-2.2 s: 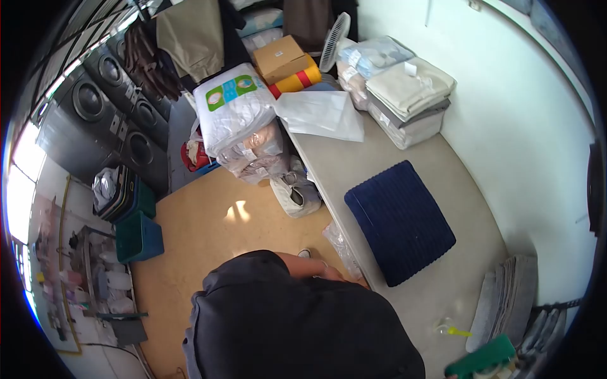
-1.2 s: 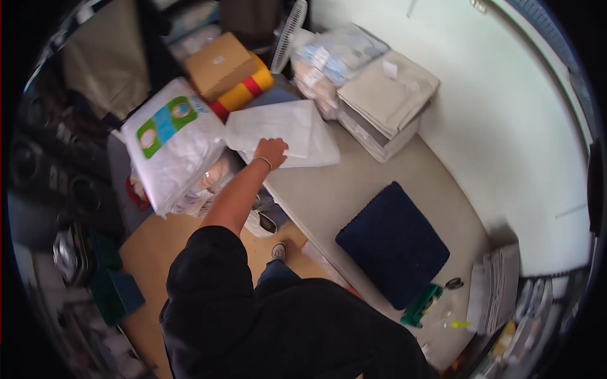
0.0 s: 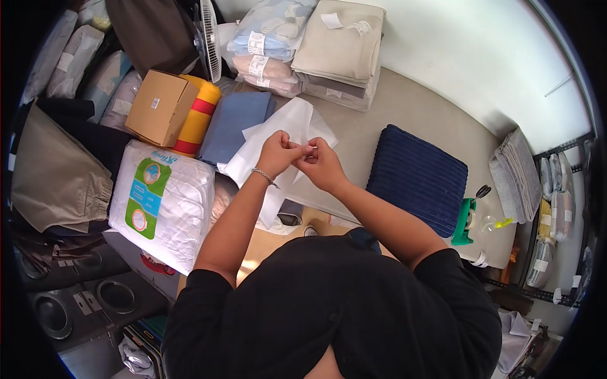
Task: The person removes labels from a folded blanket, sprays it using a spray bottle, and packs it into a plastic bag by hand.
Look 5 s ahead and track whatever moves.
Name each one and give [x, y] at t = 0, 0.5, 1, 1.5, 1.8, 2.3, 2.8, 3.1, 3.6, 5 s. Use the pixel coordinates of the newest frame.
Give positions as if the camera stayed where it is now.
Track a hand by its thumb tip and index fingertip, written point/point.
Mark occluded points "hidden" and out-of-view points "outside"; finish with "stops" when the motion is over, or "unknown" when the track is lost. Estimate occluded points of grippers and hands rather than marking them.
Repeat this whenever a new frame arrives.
translucent plastic bag: [273, 156] [285, 154] [316, 160] [395, 140] [484, 163] [433, 168] [428, 180] [428, 180] [428, 180] [437, 188]
translucent plastic bag: hidden hidden [283, 150] [176, 60] [125, 14] [221, 61] [271, 91] [271, 91] [271, 91] [342, 105]
green tape dispenser with scissors: [465, 222] [465, 222] [465, 222] [465, 222] [465, 222] [465, 222] [465, 222] [468, 218] [486, 200] [483, 200]
left hand: [304, 144]/[290, 140] [320, 148]/[314, 146] [251, 118]/[253, 119] [56, 67]/[52, 76] [122, 36]/[118, 34] [232, 122]/[229, 120] [277, 146]/[267, 131] [366, 176]/[353, 170] [371, 200]/[357, 210] [361, 126]/[329, 125]
right hand: [297, 154]/[305, 147] [318, 156]/[319, 156] [366, 142]/[368, 146] [500, 146]/[498, 139] [528, 223]/[533, 219] [424, 225]/[424, 219] [448, 253]/[465, 250] [457, 234]/[469, 231] [474, 209]/[478, 219] [478, 183]/[478, 179]

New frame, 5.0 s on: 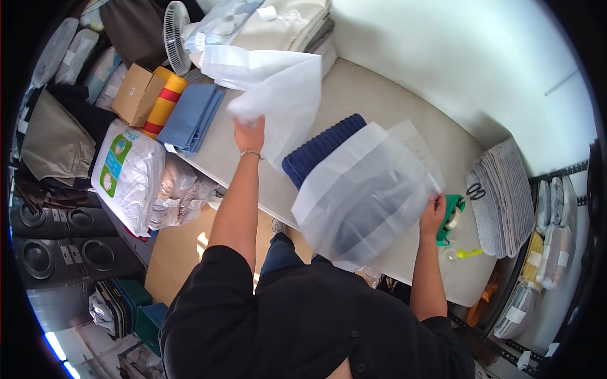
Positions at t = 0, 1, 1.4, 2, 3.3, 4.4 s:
folded navy ribbed blanket: [343, 182] [343, 182] [343, 182] [342, 192] [351, 204] [351, 204]
translucent plastic bag: [368, 192] [364, 183] [369, 175] [379, 172] [358, 98] [316, 163]
translucent plastic bag: [275, 95] [176, 110] stops
left hand: [264, 113]/[237, 113] [170, 117]/[168, 133] [208, 178]/[209, 178] [306, 172]/[301, 173] [265, 165]/[277, 160] [257, 187]/[241, 181]
right hand: [431, 194]/[434, 190] [410, 206]/[420, 210] [414, 196]/[420, 198] [400, 191]/[386, 200] [443, 100]/[440, 88] [301, 220]/[305, 221]

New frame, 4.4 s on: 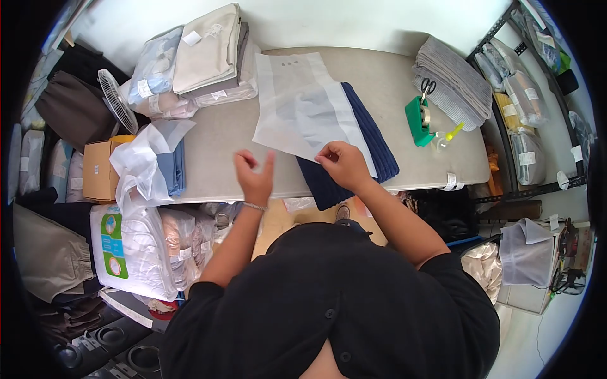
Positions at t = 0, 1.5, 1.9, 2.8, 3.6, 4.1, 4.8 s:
translucent plastic bag: [303, 109] [304, 125] [304, 123] [325, 86] [299, 57] [299, 76] [305, 67]
left hand: [269, 150]/[252, 155] [275, 175]/[286, 167] [255, 167]/[263, 157] [267, 103]/[259, 81] [267, 100]/[258, 100] [275, 143]/[271, 133] [270, 111]/[265, 105]
right hand: [319, 155]/[323, 156] [317, 154]/[318, 154] [350, 147]/[352, 148] [382, 74]/[371, 66] [351, 77]/[350, 57] [359, 104]/[353, 89] [351, 78]/[352, 78]

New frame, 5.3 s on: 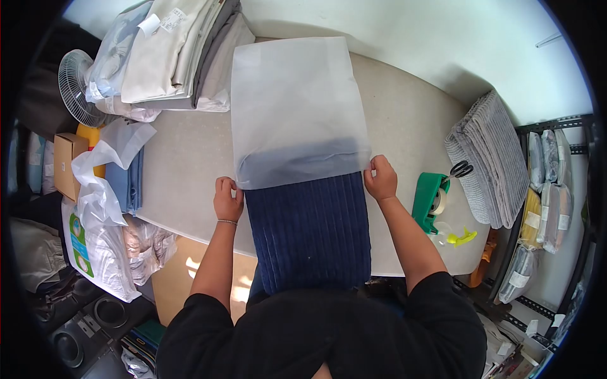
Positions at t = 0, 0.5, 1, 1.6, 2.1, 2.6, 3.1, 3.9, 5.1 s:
folded navy ribbed blanket: [306, 214] [306, 214] [306, 214] [306, 214] [306, 214] [319, 181] [294, 144] [297, 170] [293, 171]
translucent plastic bag: [299, 112] [299, 105] [303, 174] [309, 179] [316, 176] [317, 188] [298, 171] [303, 195] [304, 189]
left hand: [237, 180]/[232, 181] [241, 173]/[239, 173] [257, 258]/[259, 252] [266, 247]/[265, 238] [263, 261]/[258, 249] [265, 278]/[263, 273] [254, 271]/[251, 265] [277, 307]/[272, 304] [342, 259]/[340, 242]
right hand: [367, 162]/[373, 163] [359, 155]/[364, 156] [379, 228]/[376, 222] [371, 225]/[364, 223] [372, 253]/[380, 243] [332, 245]/[325, 241] [322, 191]/[312, 181] [309, 233]/[302, 226] [303, 248]/[304, 236]

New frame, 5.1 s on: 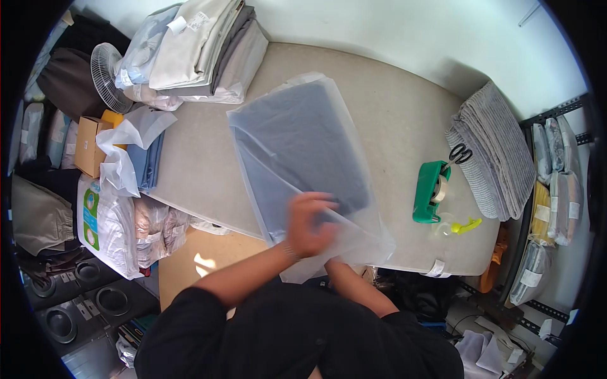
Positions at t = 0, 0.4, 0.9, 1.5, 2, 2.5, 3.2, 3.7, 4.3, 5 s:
folded navy ribbed blanket: [299, 159] [299, 159] [290, 153] [306, 148] [303, 153] [303, 153] [303, 153] [303, 153] [301, 153] [307, 147]
translucent plastic bag: [308, 175] [305, 178] [299, 172] [310, 169] [319, 166] stops
left hand: [332, 222]/[329, 202] [268, 244]/[272, 245] [252, 238]/[256, 240] [328, 97]/[334, 101] [331, 107]/[330, 109] [330, 108]/[329, 110] [320, 107]/[320, 107] [334, 98]/[334, 99] [313, 86]/[316, 90] [310, 56]/[311, 57]
right hand: [304, 232]/[306, 222] [299, 237]/[302, 226] [299, 226]/[302, 216] [407, 169]/[408, 166] [341, 137]/[345, 138] [338, 142]/[340, 144] [347, 162]/[350, 165] [363, 163]/[360, 165] [349, 141]/[349, 147] [371, 138]/[371, 143]

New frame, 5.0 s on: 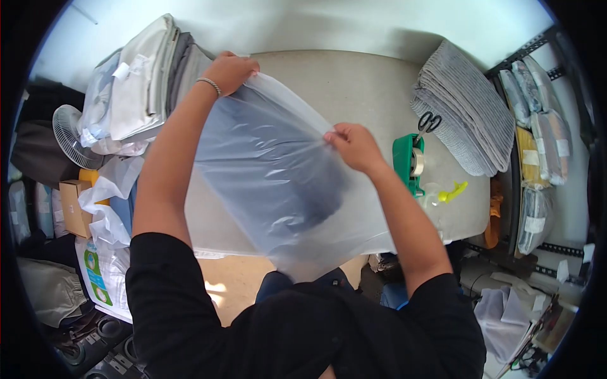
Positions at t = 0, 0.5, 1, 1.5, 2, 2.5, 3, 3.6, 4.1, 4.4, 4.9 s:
folded navy ribbed blanket: [268, 161] [211, 296] [223, 343] [241, 338] [241, 340] [226, 323] [230, 323] [232, 235] [270, 170] [272, 186] [263, 198]
translucent plastic bag: [285, 175] [242, 275] [241, 330] [271, 328] [253, 329] [242, 322] [237, 325] [240, 242] [282, 177] [287, 190] [277, 196]
left hand: [249, 69]/[251, 69] [122, 217]/[116, 211] [147, 279]/[144, 272] [184, 288]/[183, 278] [152, 280]/[149, 279] [180, 281]/[181, 262] [175, 296]/[176, 276] [141, 193]/[151, 178] [236, 229]/[244, 216] [244, 244]/[248, 233] [222, 247]/[222, 239]
right hand: [328, 134]/[330, 139] [289, 245]/[306, 227] [269, 317]/[285, 307] [319, 326]/[327, 320] [340, 315]/[350, 308] [240, 324]/[252, 319] [295, 325]/[306, 316] [309, 187]/[294, 177] [330, 221]/[314, 210] [333, 236]/[322, 226] [326, 234]/[327, 231]

